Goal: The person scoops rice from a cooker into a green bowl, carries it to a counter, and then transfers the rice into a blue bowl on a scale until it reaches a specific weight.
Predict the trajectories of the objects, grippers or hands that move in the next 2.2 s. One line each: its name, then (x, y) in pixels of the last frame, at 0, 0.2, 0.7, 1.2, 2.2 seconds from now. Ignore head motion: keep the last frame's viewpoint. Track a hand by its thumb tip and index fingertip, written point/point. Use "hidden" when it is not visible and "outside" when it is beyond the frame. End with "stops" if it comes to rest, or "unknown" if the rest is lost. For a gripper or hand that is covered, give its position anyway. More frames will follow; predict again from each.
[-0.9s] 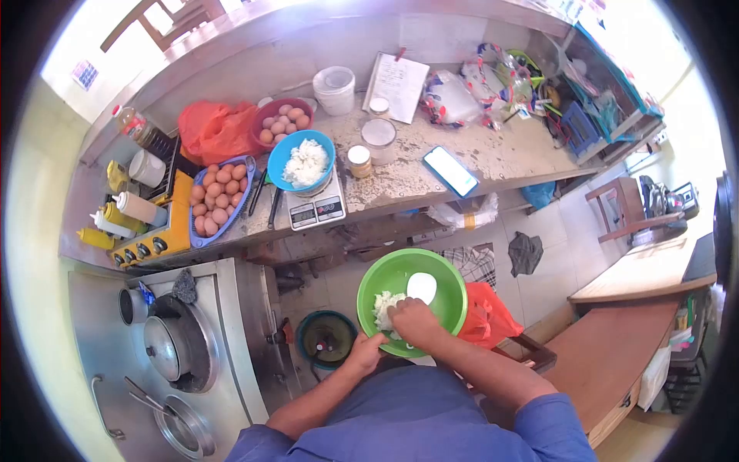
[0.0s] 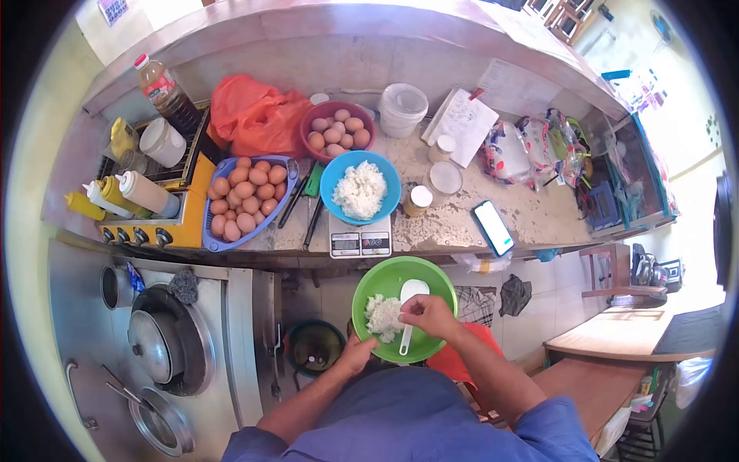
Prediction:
green plastic bowl: (404, 310) (402, 309) (399, 310) (409, 312) (431, 330)
left hand: (375, 341)/(376, 317) (375, 337)/(376, 316) (370, 335)/(369, 315) (382, 335)/(385, 321) (402, 354)/(401, 337)
right hand: (399, 318)/(403, 312) (398, 296)/(401, 291) (368, 174)/(368, 171) (400, 315)/(398, 305) (417, 335)/(418, 331)

